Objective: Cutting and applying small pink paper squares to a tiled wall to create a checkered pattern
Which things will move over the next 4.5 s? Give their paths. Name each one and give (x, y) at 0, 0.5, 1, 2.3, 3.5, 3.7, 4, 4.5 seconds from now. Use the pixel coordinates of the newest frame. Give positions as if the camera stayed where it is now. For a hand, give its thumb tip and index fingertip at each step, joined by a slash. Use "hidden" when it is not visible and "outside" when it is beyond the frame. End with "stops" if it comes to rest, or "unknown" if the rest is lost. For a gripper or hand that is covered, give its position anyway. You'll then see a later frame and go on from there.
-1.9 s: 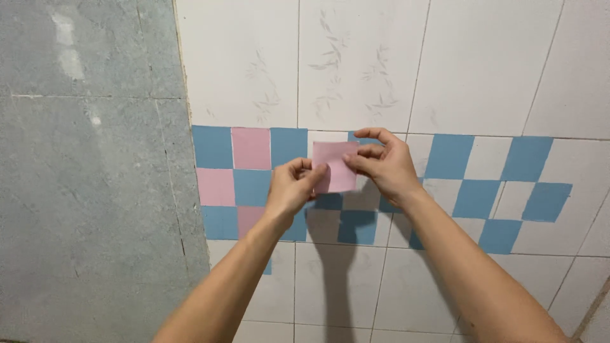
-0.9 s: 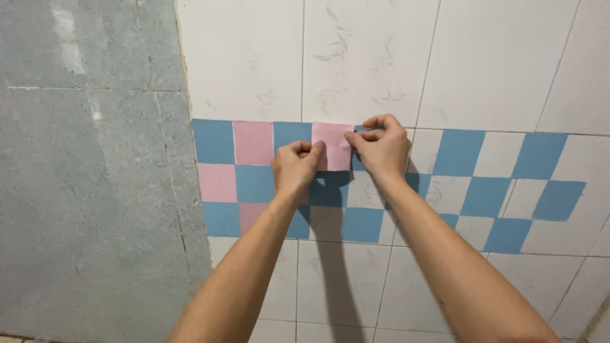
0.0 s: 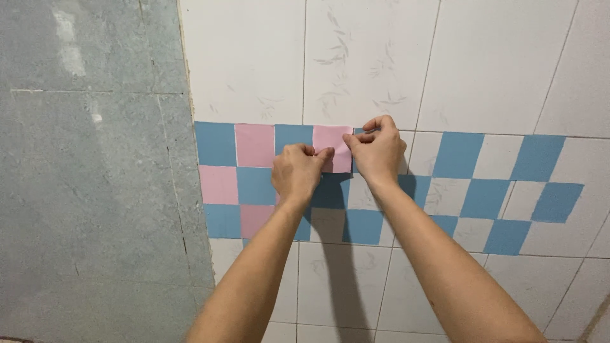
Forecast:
pink paper square: (333, 150) (332, 148) (337, 150) (337, 152) (318, 262) (287, 302) (265, 326) outside
left hand: (331, 154)/(318, 164) (306, 170)/(301, 162) (327, 185)/(325, 139) (293, 198)/(304, 170) (285, 283)/(288, 265) (266, 311)/(265, 316) (237, 341)/(239, 334) outside/(197, 341)
right hand: (349, 138)/(366, 130) (343, 151)/(348, 139) (339, 205)/(338, 172) (350, 143)/(352, 142) (354, 263)/(350, 258) (327, 297)/(326, 270) outside/(282, 324) outside/(267, 327)

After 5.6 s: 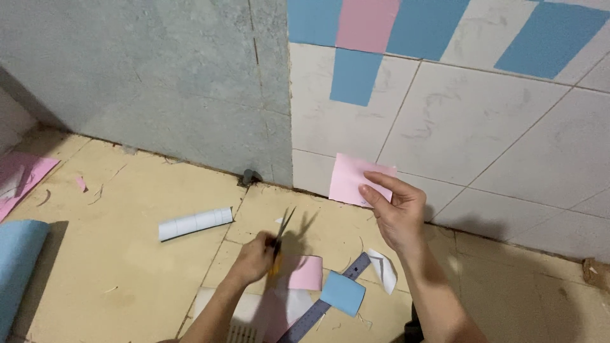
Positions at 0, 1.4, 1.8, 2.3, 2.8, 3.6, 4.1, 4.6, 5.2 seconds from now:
pink paper square: (361, 181) (323, 176) (321, 178) (321, 179) (323, 180) (323, 181) (324, 184) (326, 184) (322, 194)
orange-handled scissors: (277, 243) (281, 226) (282, 224) (283, 224) (284, 224) (285, 226) (286, 227) (287, 228) (252, 207)
left hand: (271, 248)/(273, 240) (288, 248)/(282, 211) (291, 244)/(284, 212) (292, 244)/(284, 212) (296, 244)/(286, 214) (298, 245)/(287, 210) (300, 245)/(286, 211) (300, 247)/(288, 214) (284, 221)/(268, 194)
right hand: (365, 191)/(367, 175) (322, 188)/(323, 166) (319, 191)/(321, 169) (318, 192)/(320, 170) (319, 192)/(322, 169) (320, 195)/(322, 172) (320, 195)/(321, 174) (325, 194)/(328, 172) (322, 206)/(321, 183)

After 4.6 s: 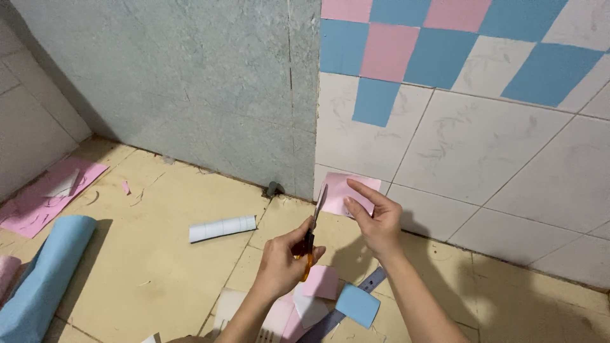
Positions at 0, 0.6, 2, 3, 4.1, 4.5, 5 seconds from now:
pink paper square: (349, 195) (345, 204) (345, 219) (340, 232) (363, 208) stops
orange-handled scissors: (310, 235) (281, 212) (293, 224) (273, 213) (317, 256) (326, 249) (326, 247)
left hand: (323, 253)/(311, 222) (310, 226)/(296, 201) (317, 242)/(308, 216) (301, 220)/(284, 202) (333, 262)/(321, 217) (336, 268)/(331, 221) (337, 265)/(330, 220)
right hand: (347, 205)/(350, 184) (345, 216)/(345, 194) (337, 237)/(336, 204) (325, 256)/(327, 218) (349, 224)/(356, 195) stops

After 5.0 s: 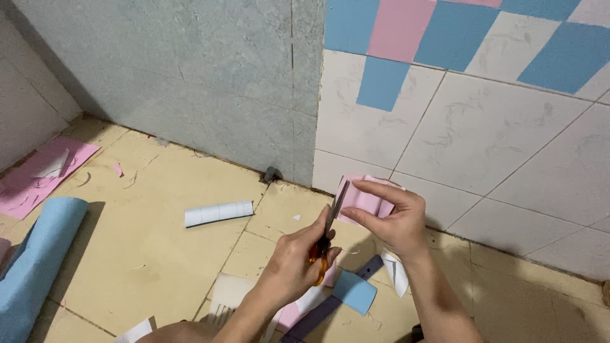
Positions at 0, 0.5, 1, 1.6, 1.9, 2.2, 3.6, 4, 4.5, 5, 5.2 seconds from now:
pink paper square: (365, 199) (365, 199) (364, 201) (354, 212) (345, 224) (341, 232) (344, 243) (370, 240) (437, 177) (450, 194) (454, 173)
orange-handled scissors: (325, 236) (325, 237) (325, 238) (292, 215) (284, 212) (272, 208) (224, 205) (281, 245) (294, 267) (330, 167) (356, 194)
left hand: (335, 254)/(330, 208) (340, 256)/(330, 208) (340, 258)/(329, 208) (324, 232)/(309, 194) (314, 228)/(301, 194) (303, 219)/(290, 187) (267, 197)/(241, 182) (272, 246)/(277, 246) (287, 280)/(292, 266) (351, 184)/(340, 165) (374, 213)/(364, 184)
right hand: (347, 217)/(356, 186) (346, 218)/(356, 187) (345, 218)/(353, 188) (339, 232)/(339, 199) (330, 245)/(330, 212) (331, 255)/(327, 220) (337, 269)/(327, 231) (355, 273)/(353, 225) (439, 178)/(411, 160) (458, 196)/(423, 161) (479, 180)/(449, 146)

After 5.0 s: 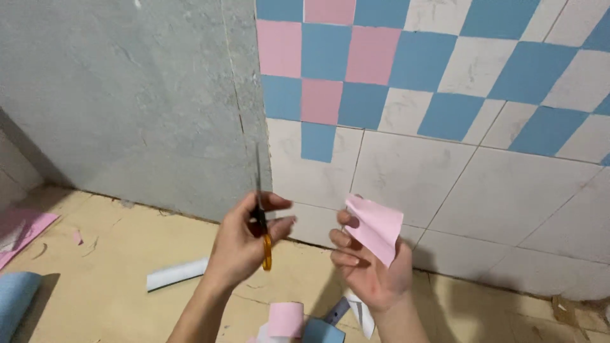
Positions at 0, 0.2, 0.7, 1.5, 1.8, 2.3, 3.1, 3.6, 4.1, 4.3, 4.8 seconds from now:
pink paper square: (376, 227) (375, 209) (339, 218) (306, 233) (312, 229) (325, 223) (293, 243) (297, 241) (305, 234) (310, 238) (299, 257)
orange-handled scissors: (261, 216) (273, 237) (258, 256) (248, 266) (246, 268) (258, 322) (250, 330) (240, 340) stops
left hand: (292, 226)/(284, 210) (307, 250)/(299, 226) (289, 259)/(281, 241) (282, 268)/(267, 250) (279, 271)/(266, 250) outside (281, 271)/(280, 261) (277, 273)/(282, 262) (282, 279)/(283, 270) (275, 275)/(279, 263) (262, 268)/(267, 246)
right hand: (381, 228)/(353, 201) (393, 213)/(369, 188) (312, 261)/(354, 184) (290, 271)/(311, 211) (296, 261)/(316, 210) (309, 248)/(328, 207) (288, 266)/(295, 236) (288, 272)/(302, 226) (294, 288)/(303, 214) (298, 282)/(305, 218) (291, 291)/(285, 246)

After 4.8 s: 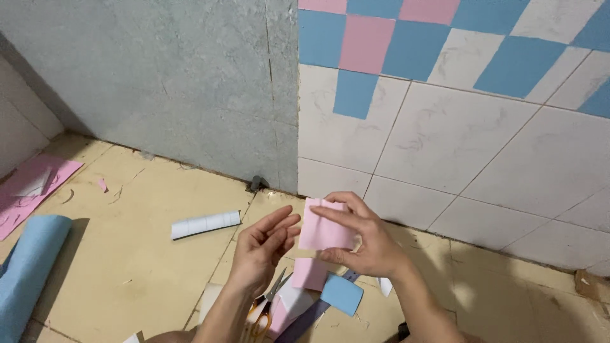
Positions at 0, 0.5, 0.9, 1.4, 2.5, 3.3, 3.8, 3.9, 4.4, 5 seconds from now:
pink paper square: (327, 225) (324, 237) (322, 244) (324, 244) (418, 206) (431, 206) (329, 212) (320, 218) (328, 229) (362, 205)
left hand: (284, 233)/(289, 211) (284, 228)/(289, 233) (309, 244)/(309, 245) (305, 244)/(300, 255) (419, 210)/(413, 210) (425, 196)/(409, 213) (291, 206)/(305, 223) (298, 217)/(306, 229) (303, 232)/(301, 237) (264, 294)/(260, 294)
right hand: (318, 259)/(313, 212) (322, 257)/(309, 226) (326, 261)/(310, 236) (342, 227)/(335, 219) (465, 212)/(461, 174) (493, 187)/(451, 162) (337, 220)/(335, 216) (325, 233)/(321, 229) (319, 249)/(338, 190) (349, 221)/(352, 205)

